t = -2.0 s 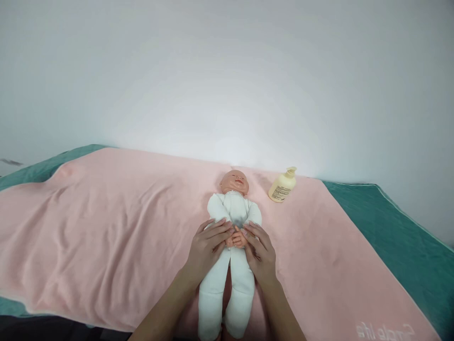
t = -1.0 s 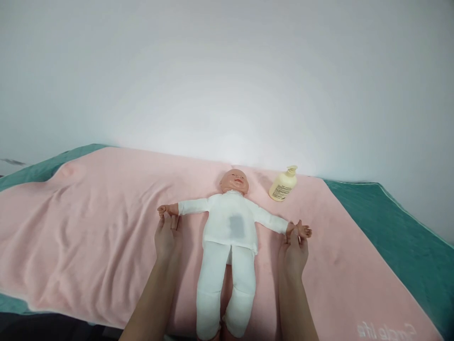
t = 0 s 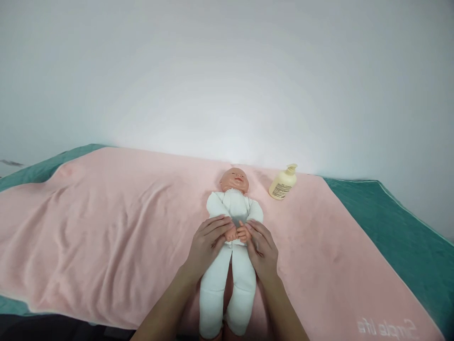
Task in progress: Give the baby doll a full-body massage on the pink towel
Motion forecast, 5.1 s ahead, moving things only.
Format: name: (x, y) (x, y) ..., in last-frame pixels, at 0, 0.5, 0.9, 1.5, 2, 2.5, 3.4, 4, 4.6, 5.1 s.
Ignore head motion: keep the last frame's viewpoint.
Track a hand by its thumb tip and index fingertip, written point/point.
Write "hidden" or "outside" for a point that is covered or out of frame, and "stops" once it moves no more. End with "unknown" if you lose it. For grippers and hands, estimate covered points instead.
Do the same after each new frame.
left hand: (225, 233)/(233, 224) (169, 212)/(170, 208) (173, 211)/(173, 208) (222, 229)/(234, 222) (214, 224)/(216, 215) (170, 213)/(171, 209) (222, 230)/(234, 222) (212, 222)/(213, 211) (171, 209)/(173, 204) (200, 172)/(202, 177)
right hand: (251, 235)/(248, 224) (296, 226)/(298, 220) (292, 225)/(299, 219) (250, 236)/(248, 225) (259, 231)/(265, 219) (294, 226)/(299, 219) (250, 235)/(245, 225) (260, 230)/(267, 217) (296, 225)/(297, 218) (277, 187)/(267, 189)

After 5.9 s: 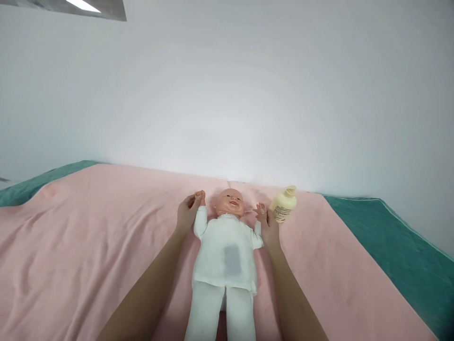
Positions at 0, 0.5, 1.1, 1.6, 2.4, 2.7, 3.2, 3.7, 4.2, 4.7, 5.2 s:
left hand: (201, 196)/(202, 197) (180, 228)/(173, 218) (165, 283)/(169, 266) (193, 209)/(187, 197) (207, 200)/(206, 199) (202, 206)/(198, 197) (179, 270)/(173, 261) unknown
right hand: (261, 209)/(258, 205) (274, 247)/(279, 235) (267, 303)/(267, 279) (269, 222)/(265, 209) unknown

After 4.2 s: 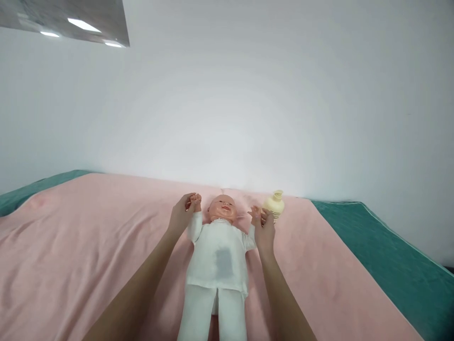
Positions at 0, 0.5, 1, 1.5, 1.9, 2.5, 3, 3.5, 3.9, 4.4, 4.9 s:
baby doll in white clothes: (219, 272) (219, 266) (218, 270) (219, 273) (218, 273) (219, 266) (219, 263) (219, 272) (217, 278) (216, 285) (216, 287)
left hand: (196, 200)/(196, 196) (201, 204)/(202, 210) (192, 215)/(185, 204) (153, 287)/(156, 277) (157, 285)/(159, 279) (191, 206)/(189, 199) (203, 205)/(203, 208) (186, 209)/(178, 200) (156, 244)/(142, 232) (148, 262)/(146, 255) (148, 269)/(157, 258)
right hand: (256, 212)/(262, 209) (248, 211)/(248, 213) (256, 219)/(261, 210) (263, 298)/(266, 275) (266, 294)/(269, 273) (259, 206)/(252, 206) (248, 207)/(245, 214) (266, 219)/(263, 214) (288, 261)/(286, 250) (285, 277)/(284, 266) (285, 278)/(280, 274)

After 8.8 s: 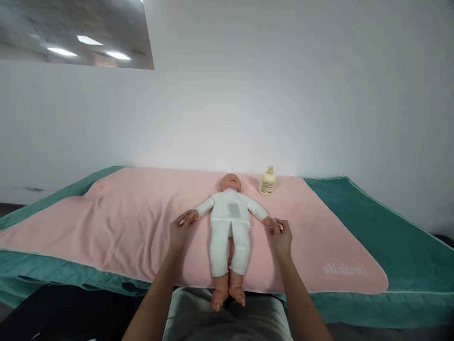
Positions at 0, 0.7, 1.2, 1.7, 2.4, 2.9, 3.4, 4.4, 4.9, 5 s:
left hand: (193, 215)/(192, 210) (194, 217)/(190, 210) (189, 213)/(189, 209) (194, 217)/(190, 209) (188, 213)/(189, 208) (184, 219)/(177, 214) (203, 290)/(202, 281) (209, 276)/(205, 258) (219, 219)/(219, 208) (220, 215)/(219, 204)
right hand: (274, 218)/(274, 220) (270, 220)/(273, 219) (275, 218)/(275, 219) (270, 222)/(275, 217) (276, 219)/(275, 219) (274, 220)/(276, 217) (272, 221)/(275, 217) (273, 215)/(276, 208) (243, 213)/(237, 204) (240, 215)/(233, 207)

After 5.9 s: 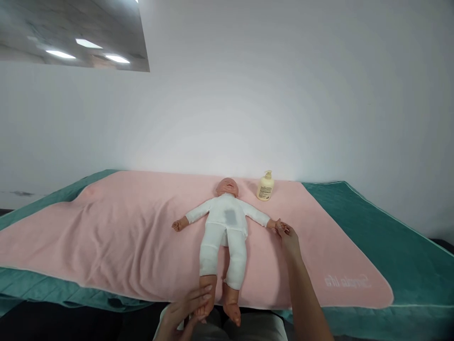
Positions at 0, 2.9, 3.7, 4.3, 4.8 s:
left hand: (200, 310)/(211, 296) (208, 318)/(217, 305) (215, 234)/(214, 223) (206, 270)/(209, 258) (206, 313)/(211, 298)

